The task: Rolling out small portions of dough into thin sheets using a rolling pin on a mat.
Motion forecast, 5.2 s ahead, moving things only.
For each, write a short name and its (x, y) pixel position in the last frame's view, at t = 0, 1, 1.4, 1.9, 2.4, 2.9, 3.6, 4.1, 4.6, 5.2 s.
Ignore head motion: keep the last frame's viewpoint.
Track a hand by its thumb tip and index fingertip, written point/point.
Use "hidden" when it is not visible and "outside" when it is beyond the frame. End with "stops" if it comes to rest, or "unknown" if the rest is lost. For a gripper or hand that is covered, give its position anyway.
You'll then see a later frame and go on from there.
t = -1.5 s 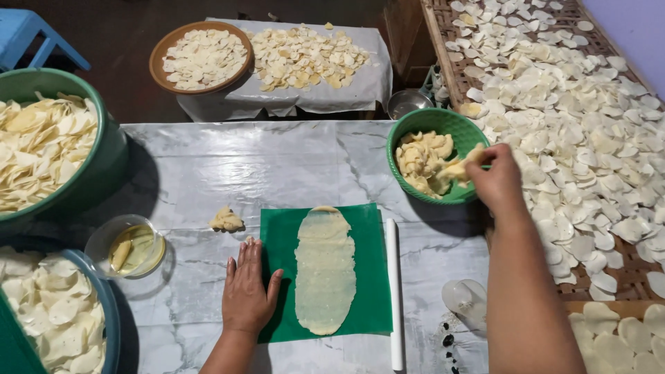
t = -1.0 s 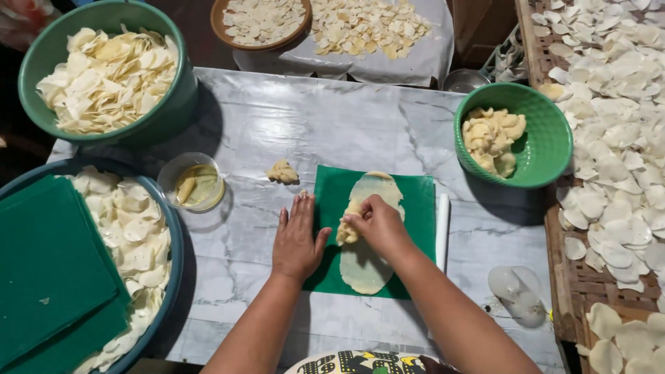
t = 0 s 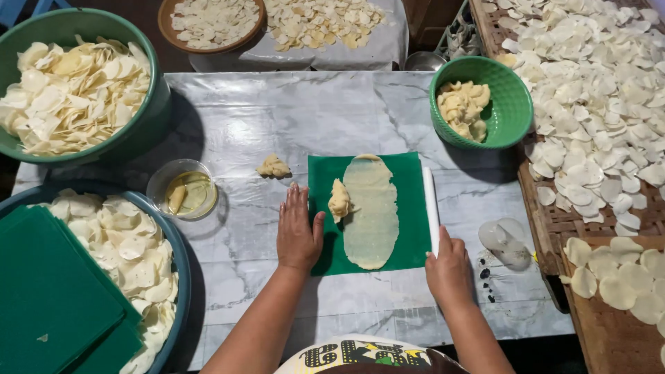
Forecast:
white rolling pin: (432, 220) (377, 200) (372, 195) (367, 203) (365, 209) (371, 208) (359, 212) (358, 211) (348, 207) (344, 217)
left hand: (321, 214)/(305, 189) (326, 190)/(321, 165) (324, 185)/(317, 157) (321, 186)/(313, 159) (321, 193)/(314, 163) (328, 188)/(320, 157) (326, 201)/(316, 171) (324, 205)/(314, 177) (320, 187)/(307, 160) (316, 193)/(306, 165)
right hand: (430, 256)/(443, 227) (368, 211)/(363, 195) (361, 200)/(367, 173) (366, 219)/(367, 202) (362, 215)/(364, 189) (387, 219)/(373, 204) (367, 216)/(380, 186) (369, 218)/(380, 188) (362, 195)/(375, 168) (357, 213)/(361, 188)

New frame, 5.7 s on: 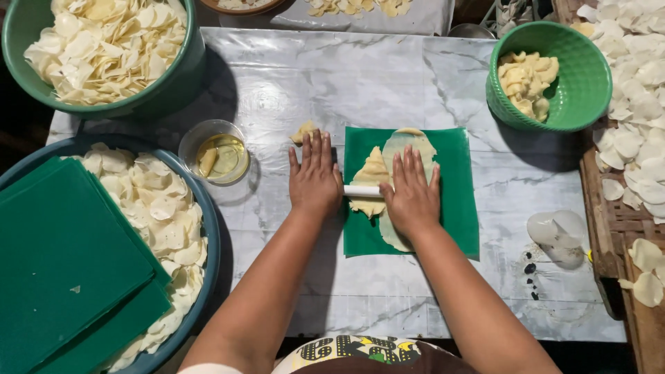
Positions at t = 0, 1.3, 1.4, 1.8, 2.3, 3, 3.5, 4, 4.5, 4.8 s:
white rolling pin: (372, 192) (379, 211) (380, 211) (381, 215) (372, 173) (379, 184) (420, 167) (380, 192) (389, 192) (388, 186)
left hand: (338, 166)/(327, 135) (345, 189)/(333, 160) (347, 178)/(335, 148) (345, 192)/(334, 162) (349, 145)/(338, 118) (365, 205)/(346, 159) (369, 184)/(363, 179) (312, 155)/(300, 127) (346, 167)/(335, 134) (344, 160)/(328, 130)
right hand: (380, 184)/(396, 155) (398, 204)/(404, 178) (395, 191)/(406, 165) (407, 226)/(402, 210) (391, 162)/(404, 137) (416, 202)/(417, 189) (451, 205)/(457, 196) (411, 207)/(405, 191) (394, 210)/(399, 174) (395, 178)/(407, 151)

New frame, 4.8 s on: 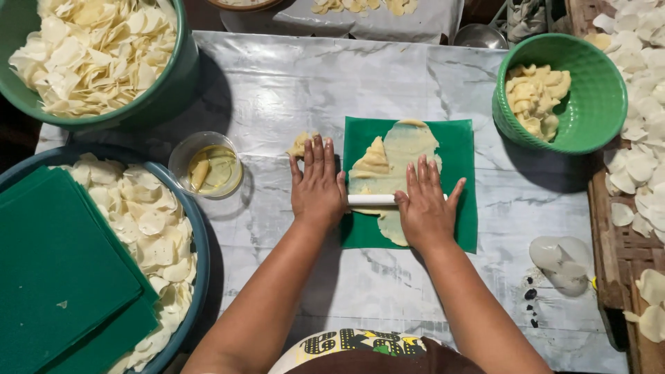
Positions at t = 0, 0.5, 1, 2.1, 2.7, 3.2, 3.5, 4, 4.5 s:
white rolling pin: (389, 201) (379, 211) (378, 195) (374, 211) (372, 209) (371, 243) (381, 198) (369, 147) (363, 146)
left hand: (344, 173)/(329, 141) (342, 187)/(327, 154) (343, 169)/(330, 136) (341, 180)/(331, 145) (342, 180)/(329, 150) (328, 250)/(329, 220) (335, 202)/(348, 182) (360, 129)/(353, 102) (363, 120)/(346, 94)
right hand: (396, 192)/(410, 165) (392, 194)/(400, 164) (409, 202)/(401, 189) (397, 188)/(408, 162) (393, 190)/(406, 161) (401, 252)/(393, 238) (424, 211)/(406, 196) (394, 143)/(404, 121) (394, 160)/(394, 146)

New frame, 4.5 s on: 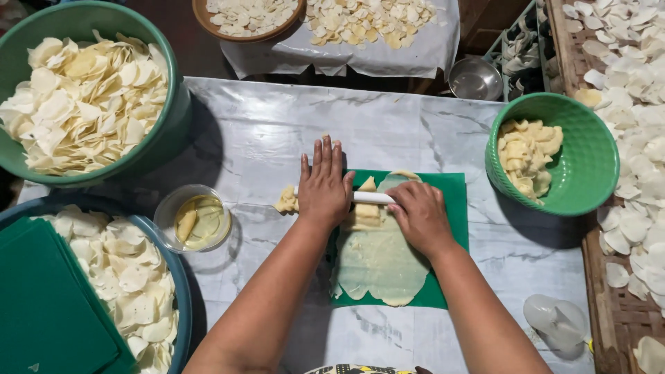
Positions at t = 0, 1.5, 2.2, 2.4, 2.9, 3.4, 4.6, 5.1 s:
white rolling pin: (355, 196) (351, 211) (356, 218) (355, 215) (358, 228) (357, 230) (372, 254) (372, 255)
left hand: (354, 172)/(337, 145) (350, 182)/(334, 156) (341, 194)/(330, 166) (341, 178)/(327, 151) (341, 209)/(325, 180) (342, 192)/(323, 165) (335, 222)/(321, 191) (335, 222)/(321, 191)
right hand: (387, 210)/(387, 195) (389, 225)/(385, 212) (378, 216)/(385, 187) (373, 198)/(382, 166) (398, 234)/(384, 218) (375, 214)/(388, 182) (354, 273)/(356, 266) (361, 268)/(370, 264)

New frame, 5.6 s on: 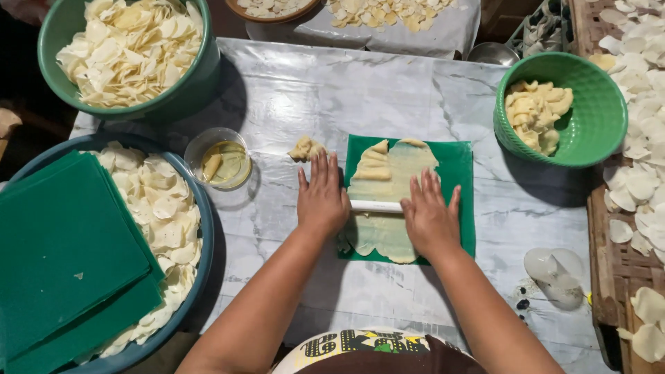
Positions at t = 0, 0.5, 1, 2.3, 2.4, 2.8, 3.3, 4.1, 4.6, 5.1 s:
white rolling pin: (380, 207) (374, 220) (374, 230) (382, 162) (382, 156) (380, 167) (393, 178) (380, 160) (385, 186) (378, 169)
left hand: (344, 190)/(333, 155) (344, 196)/(331, 163) (342, 209)/(328, 175) (359, 148)/(352, 122) (359, 132)/(354, 107) (359, 152)/(351, 124) (357, 177)/(352, 151) (358, 131)/(347, 105) (354, 180)/(347, 156) (355, 150)/(346, 123)
right hand: (401, 201)/(412, 179) (394, 214)/(405, 185) (397, 227)/(406, 197) (402, 155)/(418, 128) (400, 138)/(415, 113) (401, 166)/(411, 136) (397, 194)/(408, 162) (390, 153)/(408, 120) (407, 198)/(395, 178) (391, 157)/(400, 130)

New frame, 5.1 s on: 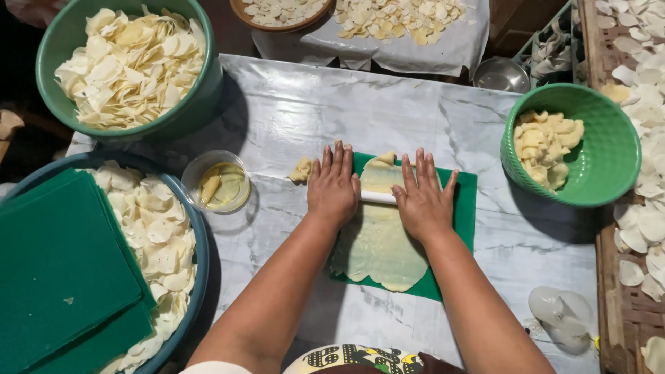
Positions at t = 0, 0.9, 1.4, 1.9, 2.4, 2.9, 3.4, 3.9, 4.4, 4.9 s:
white rolling pin: (380, 197) (383, 213) (379, 238) (378, 246) (385, 257) (392, 282) (472, 245) (477, 249) (388, 220) (399, 198)
green plastic mat: (403, 226) (407, 226) (407, 226) (407, 226) (407, 226) (407, 226) (403, 226) (412, 248) (408, 243) (408, 243)
thin dough sheet: (384, 223) (392, 225) (392, 225) (392, 225) (392, 225) (392, 225) (388, 225) (395, 248) (391, 243) (391, 243)
left hand: (357, 177)/(349, 149) (356, 170)/(346, 139) (349, 229)/(337, 197) (345, 234)/(335, 203) (349, 258)/(340, 224) (345, 252)/(330, 220) (331, 232)/(318, 202) (328, 277)/(329, 251) (364, 225)/(353, 192) (355, 197)/(339, 172)
right hand: (395, 186)/(404, 158) (404, 187)/(417, 158) (399, 243)/(408, 213) (409, 245)/(415, 221) (394, 271)/(404, 240) (393, 295)/(388, 266) (464, 289)/(474, 291) (474, 290)/(496, 283) (421, 222)/(403, 209) (388, 184)/(388, 156)

